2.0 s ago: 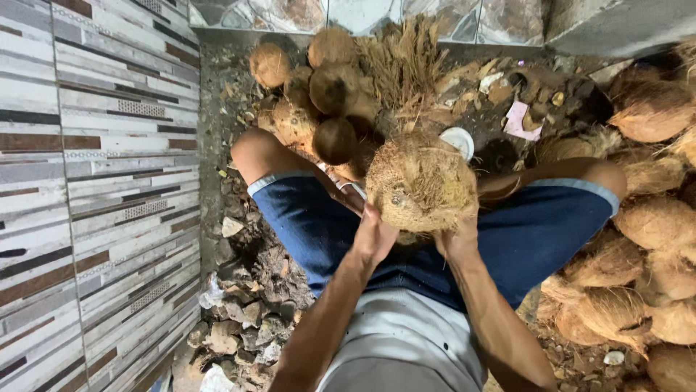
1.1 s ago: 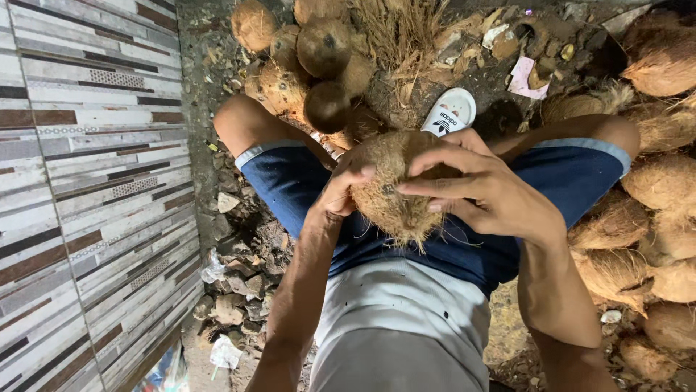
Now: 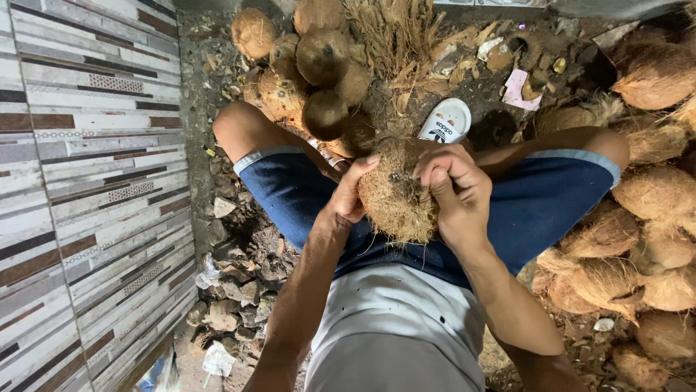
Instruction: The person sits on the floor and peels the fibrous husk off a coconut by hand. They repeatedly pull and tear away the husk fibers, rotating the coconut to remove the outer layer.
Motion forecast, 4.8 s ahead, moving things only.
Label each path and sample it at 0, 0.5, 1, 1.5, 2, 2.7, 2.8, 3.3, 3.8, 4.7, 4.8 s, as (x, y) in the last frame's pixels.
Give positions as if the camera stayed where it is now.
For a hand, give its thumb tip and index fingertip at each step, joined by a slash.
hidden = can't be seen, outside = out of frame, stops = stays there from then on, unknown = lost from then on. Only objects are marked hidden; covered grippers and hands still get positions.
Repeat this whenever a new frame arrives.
fibrous brown coconut: (402, 188) (400, 185) (407, 186) (410, 183) (406, 183) (411, 181) (413, 179) (416, 184) (414, 182) (404, 185) (404, 183)
left hand: (380, 163)/(385, 159) (376, 163)/(383, 155) (386, 161)/(393, 154) (381, 164)/(394, 156) (384, 159)/(393, 149) (380, 159)/(395, 149) (387, 176)/(395, 141) (381, 171)/(390, 164) (382, 162)/(394, 156) (376, 164)/(392, 147) (375, 164)/(390, 150)
right hand: (437, 168)/(421, 191) (416, 200)/(406, 200) (451, 165)/(432, 185) (480, 162)/(462, 184) (462, 176)/(441, 190) (502, 162)/(474, 178) (492, 162)/(461, 181) (516, 173)/(496, 199) (463, 195)/(433, 183) (468, 192)/(428, 193) (476, 184)/(442, 205)

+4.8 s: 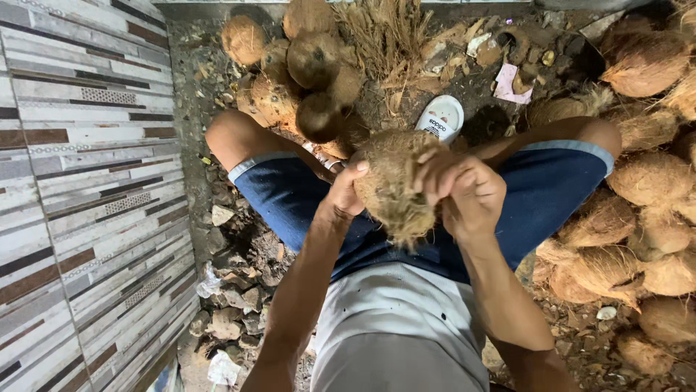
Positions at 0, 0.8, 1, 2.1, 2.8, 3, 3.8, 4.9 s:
fibrous brown coconut: (400, 182) (427, 151) (424, 156) (421, 159) (404, 170) (409, 164) (411, 168) (412, 172)
left hand: (371, 165)/(385, 150) (427, 186)/(410, 143) (432, 186)/(408, 161) (427, 215)/(412, 158) (370, 136)/(388, 134) (369, 140)/(389, 136) (378, 137)/(404, 135) (378, 142)/(401, 137)
right hand: (471, 179)/(439, 201) (473, 168)/(436, 187) (474, 175)/(434, 191) (484, 152)/(453, 176) (488, 165)/(439, 181) (513, 146)/(474, 188) (500, 146)/(467, 183) (542, 94)/(499, 156)

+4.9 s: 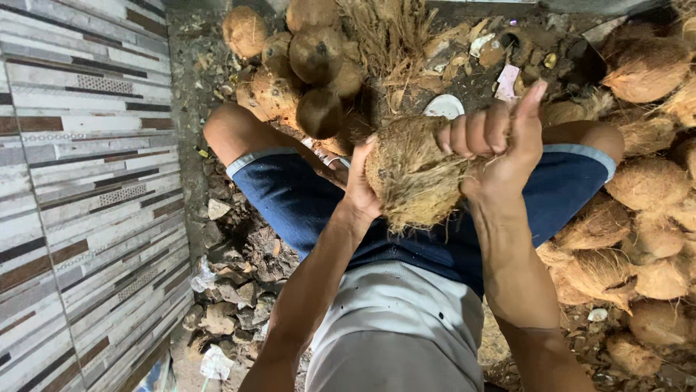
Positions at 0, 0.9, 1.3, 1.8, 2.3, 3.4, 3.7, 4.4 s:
fibrous brown coconut: (413, 171) (399, 169) (400, 165) (397, 174) (393, 178) (388, 177) (395, 150) (387, 162)
long tan strip of husk fibers: (470, 156) (480, 134) (496, 146) (507, 142) (501, 128) (491, 121) (501, 130) (471, 136)
left hand: (381, 140)/(404, 136) (361, 135)/(377, 132) (367, 129)/(379, 125) (362, 138)/(383, 132) (380, 131)/(390, 132) (317, 130)/(369, 103) (299, 151)/(361, 111) (352, 144)/(366, 138)
right hand: (551, 98)/(505, 158) (518, 109)/(469, 140) (545, 123)/(496, 161) (562, 117)/(513, 170) (499, 153)/(442, 130) (524, 125)/(474, 154) (535, 133)/(489, 153) (504, 108)/(489, 143)

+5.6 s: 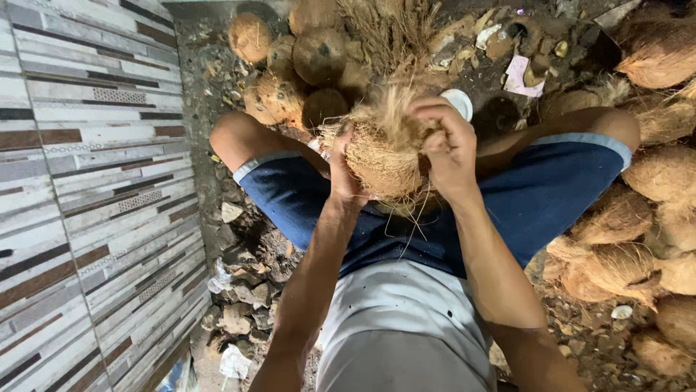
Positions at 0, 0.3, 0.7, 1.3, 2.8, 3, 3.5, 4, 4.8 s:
fibrous brown coconut: (383, 155) (383, 150) (372, 144) (362, 149) (353, 137) (346, 135) (350, 129) (365, 143) (352, 103)
long tan strip of husk fibers: (411, 125) (476, 72) (478, 70) (428, 54) (498, 76) (458, 69) (436, 77) (415, 19) (399, 38)
left hand: (365, 126)/(367, 120) (349, 129)/(371, 126) (333, 124)/(357, 124) (320, 131)/(349, 126) (313, 123)/(332, 119) (306, 122)/(319, 119) (321, 110)/(306, 109) (344, 143)/(338, 142) (337, 94)/(341, 104)
right hand: (434, 135)/(414, 122) (487, 89)/(480, 121) (506, 90)/(450, 72) (437, 81)/(433, 108) (492, 69)/(475, 88) (448, 77)/(443, 112) (417, 104)/(428, 109) (407, 47)/(423, 19) (390, 66)/(405, 22)

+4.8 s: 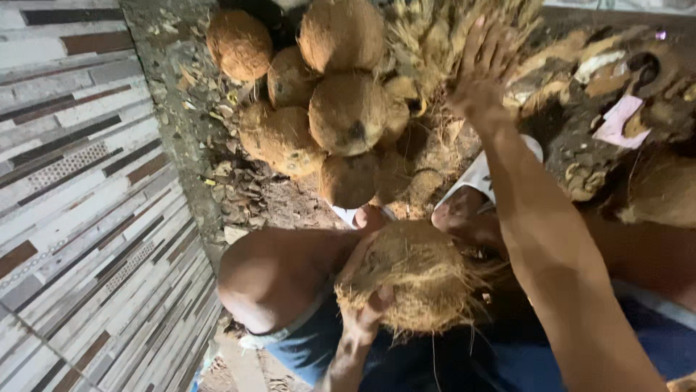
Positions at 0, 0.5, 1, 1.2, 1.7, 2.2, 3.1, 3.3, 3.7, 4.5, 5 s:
fibrous brown coconut: (408, 278) (419, 315) (463, 294) (480, 342) (452, 318) (447, 321) (448, 313) (446, 302) (445, 326) (444, 317) (440, 318)
small pale tuft of husk fibers: hidden hidden hidden hidden hidden hidden outside outside outside (516, 363) outside
left hand: (391, 291)/(387, 243) (417, 319)/(388, 275) outside/(461, 391) (385, 349)/(403, 277) (422, 317)/(433, 264) (418, 325)/(424, 265) (412, 319)/(426, 266) (407, 306)/(418, 259) (402, 335)/(425, 282) (411, 327)/(425, 271) (402, 325)/(416, 273)
right hand: (445, 87)/(483, 26) (470, 209)/(477, 221) (548, 311)/(501, 257) (579, 355)/(518, 293) outside outside outside outside outside (544, 383)/(532, 376) outside

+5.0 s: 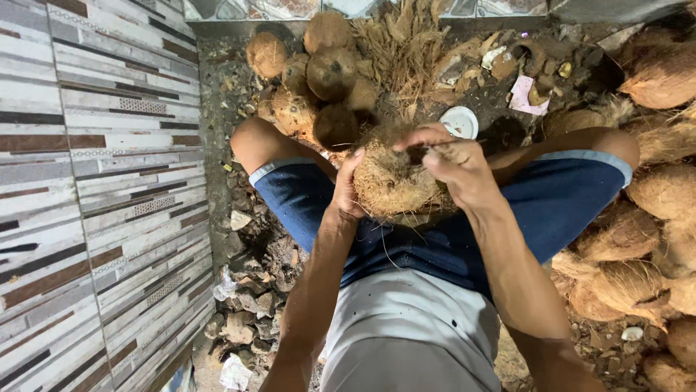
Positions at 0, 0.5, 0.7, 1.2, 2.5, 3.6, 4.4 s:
fibrous brown coconut: (396, 171) (395, 172) (397, 169) (391, 165) (389, 170) (377, 172) (373, 168)
small pale tuft of husk fibers: (437, 152) (444, 151) (460, 145) (427, 136) (497, 96) (494, 88) (487, 117)
left hand: (363, 152)/(378, 150) (362, 153)/(376, 149) (358, 156)/(376, 152) (354, 149)/(376, 144) (359, 155)/(394, 148) (316, 165)/(348, 154) (305, 169)/(338, 154)
right hand: (423, 169)/(419, 175) (460, 136)/(443, 158) (497, 119)/(482, 143) (431, 153)/(409, 154) (507, 112)/(477, 104) (506, 125)/(472, 153) (488, 124)/(465, 147)

